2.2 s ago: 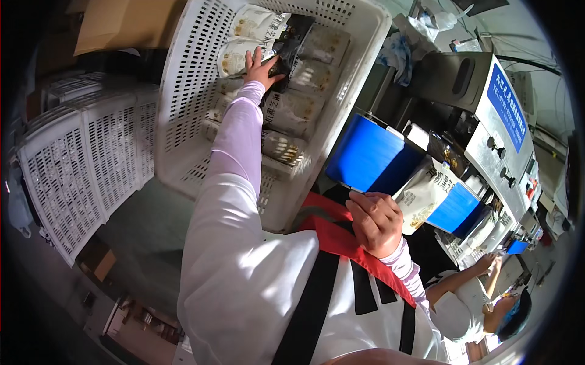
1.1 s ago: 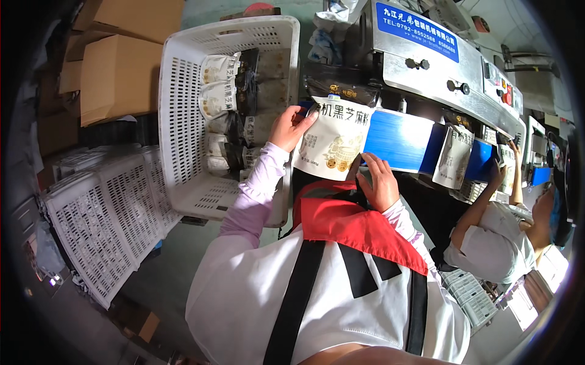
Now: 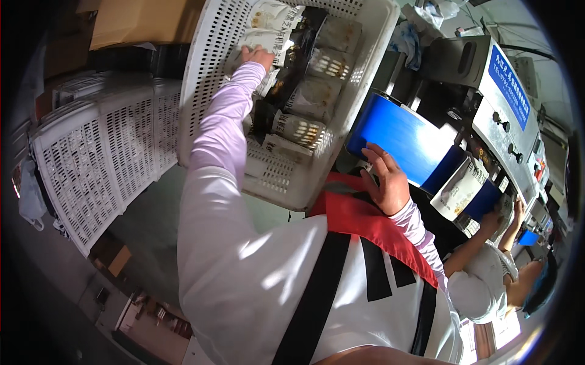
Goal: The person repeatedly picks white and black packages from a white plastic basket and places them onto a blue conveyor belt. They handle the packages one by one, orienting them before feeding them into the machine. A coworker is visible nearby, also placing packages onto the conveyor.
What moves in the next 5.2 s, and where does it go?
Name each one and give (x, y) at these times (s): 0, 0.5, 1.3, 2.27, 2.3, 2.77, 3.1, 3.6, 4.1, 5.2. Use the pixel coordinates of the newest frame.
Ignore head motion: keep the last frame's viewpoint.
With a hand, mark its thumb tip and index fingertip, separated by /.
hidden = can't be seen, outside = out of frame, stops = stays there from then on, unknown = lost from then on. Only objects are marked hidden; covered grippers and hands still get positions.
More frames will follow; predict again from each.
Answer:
white and black pouch: (462, 185) (462, 185) (457, 180) (404, 140) (398, 137) (378, 131) (286, 118) (253, 91) (245, 94) (246, 100)
white and black pouch: hidden (489, 210) (497, 212) (474, 185) (475, 183) (470, 174) (457, 171) (446, 163) (429, 157) (403, 142)
white and black pouch: hidden hidden hidden hidden hidden hidden (483, 219) (483, 219) (483, 219) (473, 194)
left hand: (263, 75)/(272, 55) (275, 87)/(256, 68) (394, 143)/(394, 110) (380, 120)/(365, 92) (377, 119)/(360, 90) (363, 131)/(359, 97) (272, 132)/(276, 99) (260, 96)/(233, 88) (258, 90)/(233, 90) (376, 102)/(371, 91)
right hand: (366, 174)/(367, 150) (373, 183)/(374, 165) (464, 193)/(480, 186) (456, 181)/(485, 179) (455, 182)/(484, 180) (453, 177)/(483, 173) (445, 174)/(475, 169) (434, 171)/(466, 164) (423, 165)/(452, 150) (457, 187)/(476, 181)

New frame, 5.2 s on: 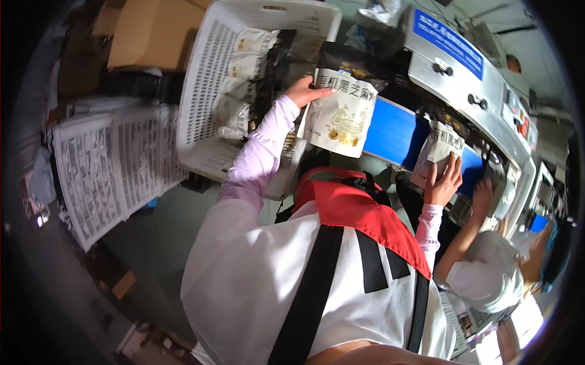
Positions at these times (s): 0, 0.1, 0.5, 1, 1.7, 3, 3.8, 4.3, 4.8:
white and black pouch: (343, 105) (336, 101) (314, 103) (239, 136) (232, 141) (230, 137) stops
white and black pouch: (439, 151) (433, 150) (410, 142) (380, 130) (332, 111) (300, 96) (303, 45) (301, 32) (301, 32)
white and black pouch: hidden hidden (456, 171) (456, 171) (456, 171) (415, 137) (380, 120) (363, 117) (337, 107)
white and black pouch: hidden hidden hidden hidden hidden (459, 140) (459, 140) (459, 140) (441, 144)
left hand: (333, 92)/(331, 86) (327, 91)/(328, 85) (297, 108)/(301, 102) (238, 134)/(245, 125) (242, 132)/(231, 118) (294, 103)/(301, 96) (306, 54)/(298, 64) (330, 93)/(328, 93) (328, 105)/(324, 96)
right hand: (435, 165)/(454, 154) (432, 164)/(451, 152) (421, 156)/(441, 142) (402, 153)/(424, 135) (370, 146)/(389, 121) (385, 160)/(384, 145) (354, 165)/(357, 146) (352, 162)/(353, 141) (435, 164)/(446, 148)

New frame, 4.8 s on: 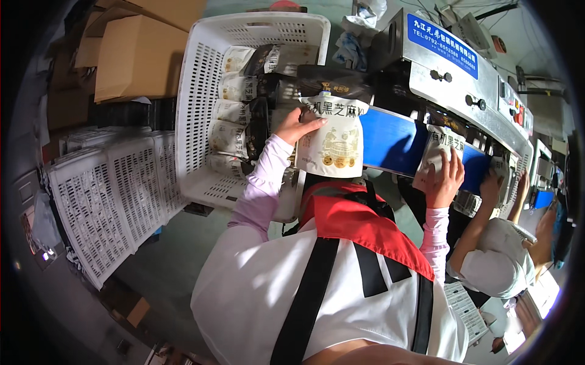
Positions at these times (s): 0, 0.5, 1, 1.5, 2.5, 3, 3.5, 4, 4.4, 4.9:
white and black pouch: (332, 126) (284, 104) (276, 98) (291, 88) (284, 89) stops
white and black pouch: (441, 155) (419, 147) (390, 132) (384, 136) (331, 123) (261, 143) (285, 115) (277, 116) stops
white and black pouch: hidden (466, 152) (466, 152) (466, 152) (441, 157) (422, 152) (405, 144) (384, 137) (366, 133) (347, 121)
white and black pouch: hidden hidden hidden hidden hidden (476, 182) (476, 182) (476, 182) (470, 166) (458, 160)
left hand: (322, 123)/(317, 113) (262, 116)/(271, 109) (271, 102)/(264, 103) (300, 101)/(286, 100) (320, 115)/(320, 106) (247, 145)/(252, 139) (276, 115)/(272, 128) (277, 122)/(271, 127) (325, 114)/(309, 102) (346, 108)/(319, 95)
right hand: (434, 167)/(444, 150) (418, 164)/(434, 143) (394, 156)/(408, 131) (381, 161)/(396, 137) (437, 167)/(457, 156) (421, 163)/(443, 149) (402, 161)/(427, 143) (389, 162)/(405, 141) (452, 172)/(470, 164) (442, 168)/(469, 164)

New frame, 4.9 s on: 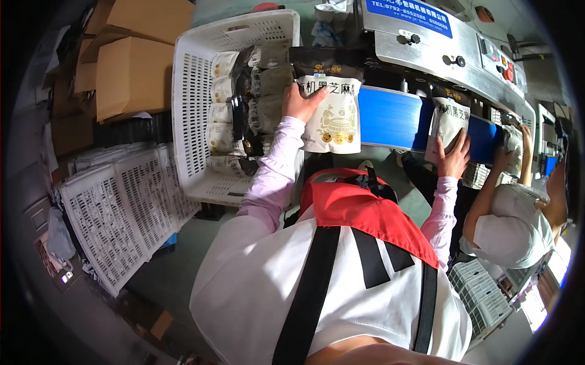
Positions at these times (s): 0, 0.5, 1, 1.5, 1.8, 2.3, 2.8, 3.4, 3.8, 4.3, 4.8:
white and black pouch: (329, 103) (297, 109) (273, 134) (267, 138) stops
white and black pouch: (449, 123) (427, 123) (404, 118) (379, 115) (367, 115) (350, 112) (331, 104) (267, 126) (253, 166) (259, 166) (254, 164)
white and black pouch: hidden hidden (448, 140) (448, 140) (448, 140) (465, 131) (452, 122) (424, 121) (404, 120) (374, 120) (348, 121)
left hand: (327, 92)/(301, 84) (285, 103)/(285, 102) (261, 137)/(265, 154) (290, 130)/(266, 126) (274, 122)/(261, 116) (357, 117)/(326, 89) (338, 104)/(303, 86) (274, 119)/(263, 116) (257, 171)/(248, 176) (295, 167)/(257, 162) (276, 137)/(252, 123)
right hand: (438, 137)/(465, 129) (423, 135)/(452, 120) (407, 137)/(436, 118) (389, 138)/(413, 114) (393, 142)/(405, 120) (452, 137)/(478, 129) (436, 136)/(467, 124) (421, 132)/(452, 117) (406, 130)/(438, 112) (387, 131)/(418, 109) (374, 133)/(393, 106)

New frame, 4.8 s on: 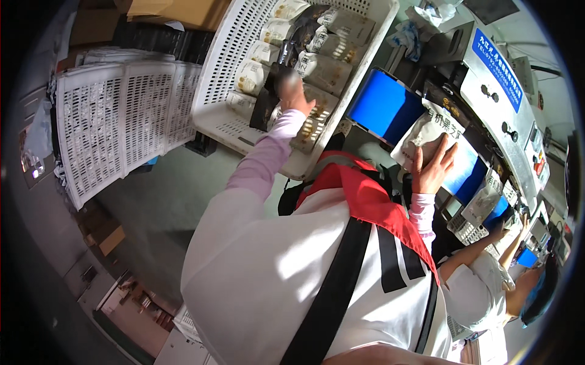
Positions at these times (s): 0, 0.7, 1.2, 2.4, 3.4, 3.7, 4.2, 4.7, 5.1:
white and black pouch: (430, 135) (409, 111) (394, 87) (298, 10) (301, 5) stops
white and black pouch: (484, 196) (484, 196) (484, 196) (434, 117) (400, 98) (381, 81) (319, 46) (288, 28) (291, 28)
left hand: (314, 100)/(297, 77) (383, 88)/(366, 66) (390, 107)/(359, 60) (300, 35)/(315, 21) (389, 120)/(380, 75) (384, 115)/(351, 62) (311, 71)/(306, 31) (288, 51)/(301, 39) (358, 76)/(351, 54)
right hand: (418, 148)/(447, 135) (402, 150)/(430, 132) (390, 140)/(401, 118) (401, 161)/(415, 134) (391, 144)/(403, 127) (368, 134)/(391, 108) (338, 139)/(340, 107) (387, 157)/(392, 132) (439, 167)/(446, 154)

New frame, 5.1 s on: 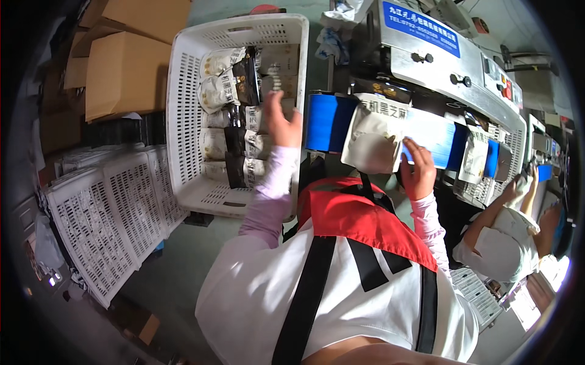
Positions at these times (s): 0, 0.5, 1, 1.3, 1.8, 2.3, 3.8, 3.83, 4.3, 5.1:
white and black pouch: (376, 130) (369, 128) (333, 113) (303, 108) (227, 113) (229, 111) (220, 114) stops
white and black pouch: (475, 152) (465, 142) (452, 137) (442, 136) (424, 135) (405, 133) (348, 120) (345, 120) (300, 117) (218, 144)
white and black pouch: hidden hidden hidden hidden hidden hidden (469, 144) (469, 143) (462, 143) (445, 138)
left hand: (296, 109)/(280, 92) (374, 145)/(348, 100) (344, 135)/(319, 91) (310, 118)/(283, 91) (225, 126)/(234, 102) (231, 111)/(231, 100) (352, 131)/(319, 90) (350, 129)/(315, 89) (299, 119)/(280, 96) (238, 140)/(215, 136)
right hand: (406, 155)/(406, 141) (450, 158)/(469, 145) (435, 149)/(462, 136) (428, 148)/(456, 135) (411, 146)/(443, 130) (396, 148)/(424, 129) (460, 155)/(478, 152) (459, 155)/(478, 151) (453, 153)/(474, 149) (433, 152)/(458, 144)

